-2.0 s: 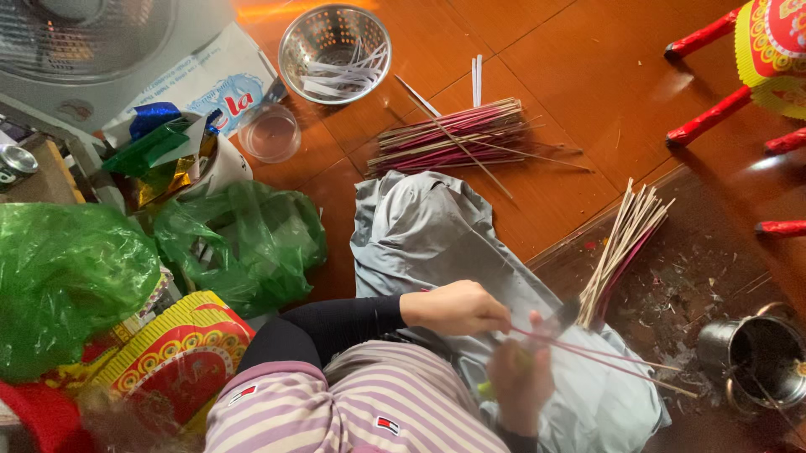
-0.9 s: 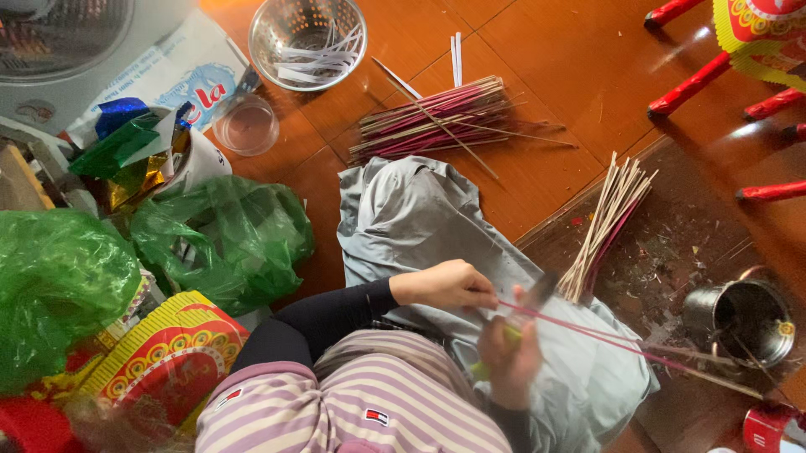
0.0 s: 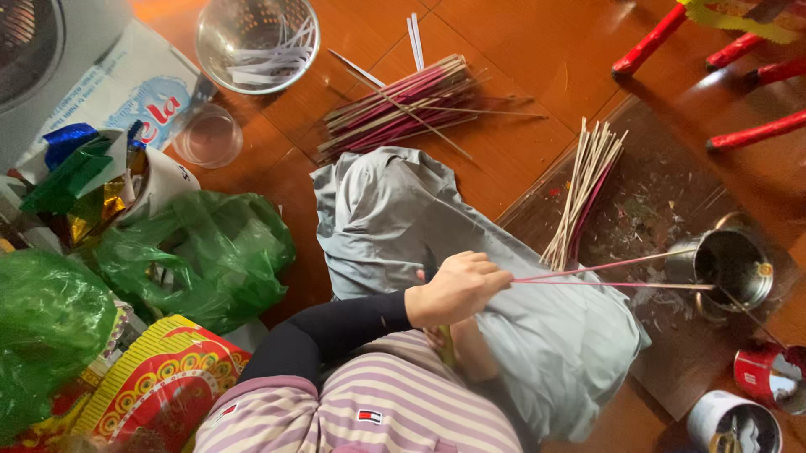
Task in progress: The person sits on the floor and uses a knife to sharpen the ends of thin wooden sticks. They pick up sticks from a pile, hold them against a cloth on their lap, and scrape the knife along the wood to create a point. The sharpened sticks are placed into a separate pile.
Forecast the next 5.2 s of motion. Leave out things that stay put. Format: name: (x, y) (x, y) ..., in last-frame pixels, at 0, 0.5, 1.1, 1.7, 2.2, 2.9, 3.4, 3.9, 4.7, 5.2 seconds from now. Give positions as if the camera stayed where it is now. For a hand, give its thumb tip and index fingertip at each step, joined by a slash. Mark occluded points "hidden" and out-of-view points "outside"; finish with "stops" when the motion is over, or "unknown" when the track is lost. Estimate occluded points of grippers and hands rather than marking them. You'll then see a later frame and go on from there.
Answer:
knife with green handle: (436, 315) (488, 287) (566, 217) (463, 148) (497, 238) (518, 258) (510, 266) (506, 278) (504, 297) (499, 300)
split red bamboo stick: (604, 276) (513, 177) (570, 181) hidden hidden hidden hidden hidden hidden hidden
plain bamboo stick: (405, 111) (405, 111) (405, 111) (385, 91) (442, 182) (415, 179) (427, 228) (420, 236) stops
left hand: (503, 292)/(511, 283) (506, 220)/(513, 218) (449, 152)/(451, 154) (442, 137)/(441, 152) (421, 127)/(420, 130) (439, 149)/(453, 145) (475, 225)/(489, 226) (479, 242)/(489, 241) (487, 258)/(493, 254) (483, 263)/(486, 263)
right hand: (451, 277)/(431, 293) (470, 281)/(463, 271) (558, 226)/(569, 231) (456, 146)/(460, 150) (480, 244)/(476, 247) (528, 255)/(511, 232) (524, 271)/(512, 234) (530, 278)/(496, 249) (524, 297)/(496, 266) (516, 302)/(486, 267)

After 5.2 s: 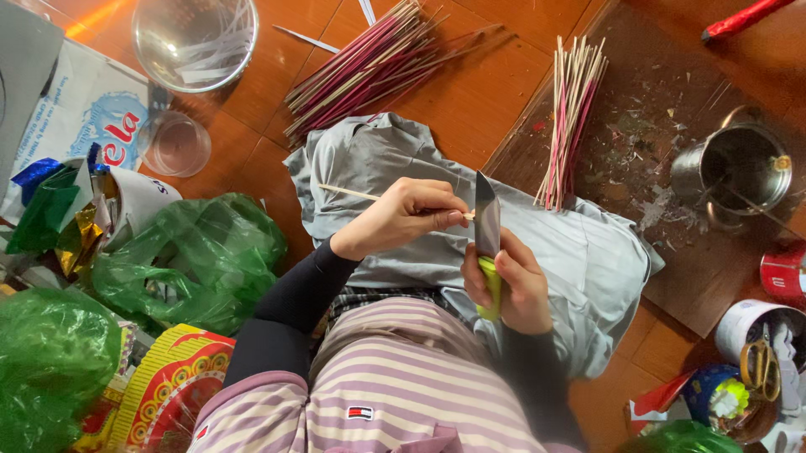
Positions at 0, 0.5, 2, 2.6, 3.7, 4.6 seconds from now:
knife with green handle: (487, 254) (479, 297) (490, 321) (514, 280) (484, 271) (471, 251)
plain bamboo stick: (393, 201) (379, 241) (353, 274) (381, 247) (474, 260) (591, 214)
left hand: (462, 219)/(467, 219) (451, 266)/(458, 263) (448, 307)/(437, 319) (452, 271)/(455, 269) (463, 267)/(468, 263) (459, 237)/(460, 233)
right hand: (504, 253)/(470, 223) (492, 293)/(464, 261) (499, 291)/(480, 284) (520, 281)/(504, 297) (505, 269)/(479, 262) (492, 244)/(461, 217)

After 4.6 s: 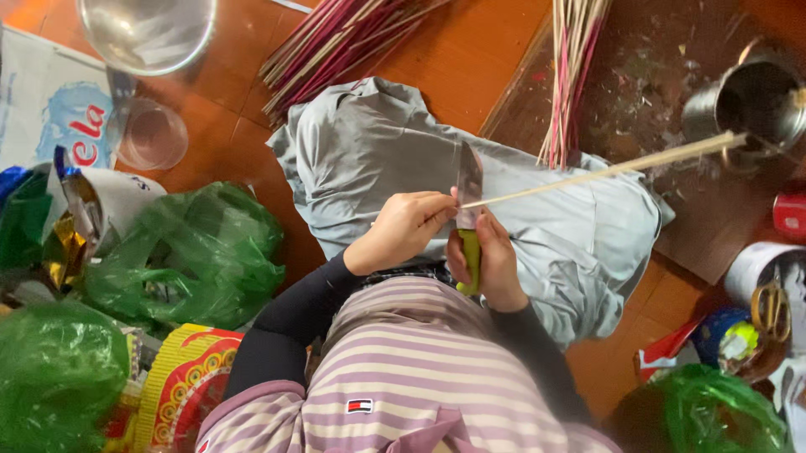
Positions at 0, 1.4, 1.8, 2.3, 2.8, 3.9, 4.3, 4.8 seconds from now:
knife with green handle: (467, 226) (436, 246) (490, 202) (565, 154) (555, 149) (490, 178) (471, 190) (491, 194)
plain bamboo stick: (592, 175) (435, 111) (469, 78) (560, 85) (546, 82) hidden hidden hidden
plain bamboo stick: hidden hidden hidden hidden hidden (463, 133) (433, 149) (398, 157)
left hand: (454, 213)/(455, 209) (443, 149)/(443, 136) (445, 131)/(440, 117) (370, 51)/(370, 41) (363, 54)/(365, 57) (433, 101)/(445, 82) (411, 61)/(426, 39) (439, 146)/(449, 138)
right hand: (489, 217)/(454, 191) (433, 225)/(414, 216) (477, 209)/(471, 215) (555, 154)/(566, 159) (543, 148)/(553, 147) (462, 183)/(461, 183) (449, 200)/(444, 191) (515, 189)/(478, 157)

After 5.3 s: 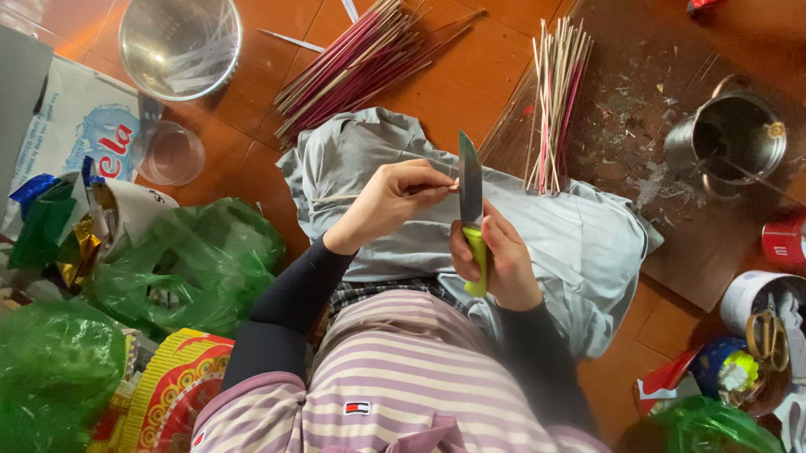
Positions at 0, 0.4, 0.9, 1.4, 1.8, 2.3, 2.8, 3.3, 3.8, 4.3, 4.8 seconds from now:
knife with green handle: (472, 221) (471, 222) (473, 239) (457, 252) (469, 240) (460, 248) (478, 241) (480, 240) (484, 238) (477, 240) (471, 240)
plain bamboo stick: (388, 193) (386, 194) (378, 204) (351, 229) (364, 225) (375, 236) (413, 228) (442, 224) (458, 223) (480, 223) (538, 223)
left hand: (443, 195)/(454, 186) (445, 191)/(453, 188) (447, 213)/(449, 209) (434, 227)/(433, 228) (435, 228)/(434, 232) (439, 231)/(440, 238) (443, 231)/(449, 225) (441, 227)/(445, 230) (447, 225)/(449, 225) (451, 227)/(453, 224) (457, 231)/(457, 221)
right hand: (495, 213)/(453, 194) (491, 211)/(452, 198) (491, 229)/(457, 205) (476, 236)/(442, 218) (485, 228)/(453, 216) (477, 236)/(448, 216) (493, 238)/(468, 217) (497, 237)/(469, 210) (504, 234)/(480, 211) (490, 235)/(473, 212) (462, 240)/(460, 221)

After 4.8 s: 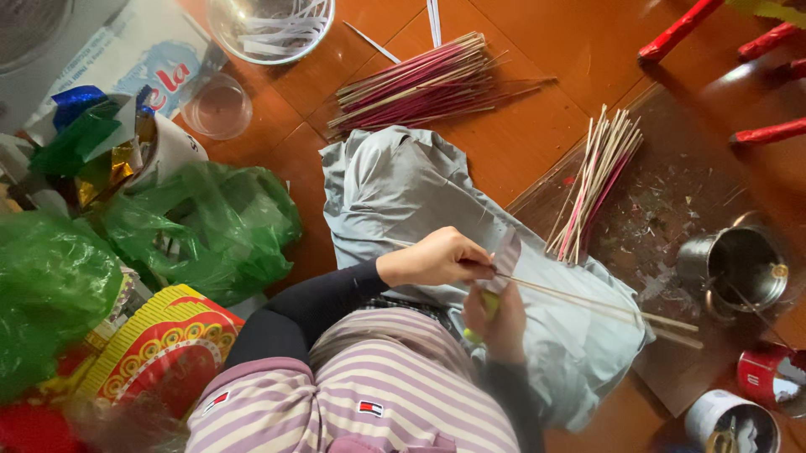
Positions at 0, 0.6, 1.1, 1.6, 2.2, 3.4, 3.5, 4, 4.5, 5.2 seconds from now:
knife with green handle: (492, 289) (509, 288) (508, 286) (492, 288) (415, 305) (575, 256) (573, 255) (556, 245) (555, 245) (533, 247)
plain bamboo stick: (567, 297) (621, 304) (649, 316) (637, 297) (467, 233) (579, 200) (573, 204) hidden hidden hidden
red bamboo stick with pale tip: hidden hidden hidden hidden hidden hidden hidden (457, 85) (463, 84) (544, 168)
left hand: (489, 278)/(490, 269) (479, 269)/(484, 265) (487, 266)/(493, 266) (482, 272)/(481, 277) (484, 232)/(494, 225) (427, 108)/(427, 109) (425, 107)/(425, 110) (427, 102)/(427, 103) (427, 107)/(426, 106) (503, 277)/(500, 277)
right hand: (486, 287)/(485, 268) (530, 290)/(505, 261) (527, 288)/(502, 257) (513, 285)/(476, 267) (422, 279)/(406, 283) (566, 252)/(574, 257) (561, 249)/(567, 258) (547, 241)/(554, 239) (545, 243)/(552, 239) (512, 243)/(513, 236)

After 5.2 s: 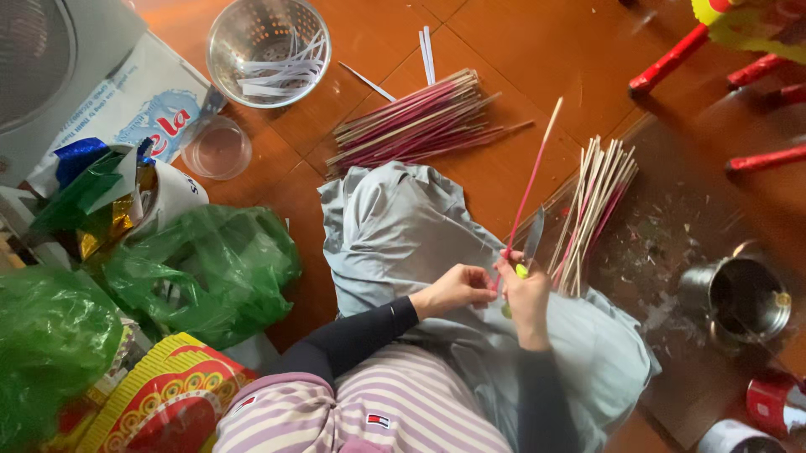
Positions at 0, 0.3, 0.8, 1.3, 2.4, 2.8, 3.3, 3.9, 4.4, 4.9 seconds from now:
knife with green handle: (523, 264) (510, 277) (502, 286) (529, 301) (509, 321) (507, 326) (493, 345) (486, 366) (487, 353) (493, 334)
red bamboo stick with pale tip: (529, 186) (481, 202) (457, 209) (412, 250) (433, 277) (431, 280) (407, 293) (393, 313) (407, 307) (453, 312)
left hand: (495, 294)/(492, 295) (452, 177)/(463, 161) (452, 153)/(462, 139) (483, 249)/(493, 241) (490, 285)/(495, 287) (482, 298)/(493, 296) (477, 318)/(462, 330) (476, 351)/(463, 352) (484, 337)/(472, 335) (481, 321)/(470, 331)
right hand: (502, 261)/(503, 254) (488, 283)/(488, 276) (485, 290)/(486, 275) (553, 304)/(525, 270) (532, 317)/(502, 288) (526, 324)/(497, 305) (509, 341)/(483, 318) (508, 354)/(479, 365) (498, 339)/(483, 386) (511, 328)/(490, 351)

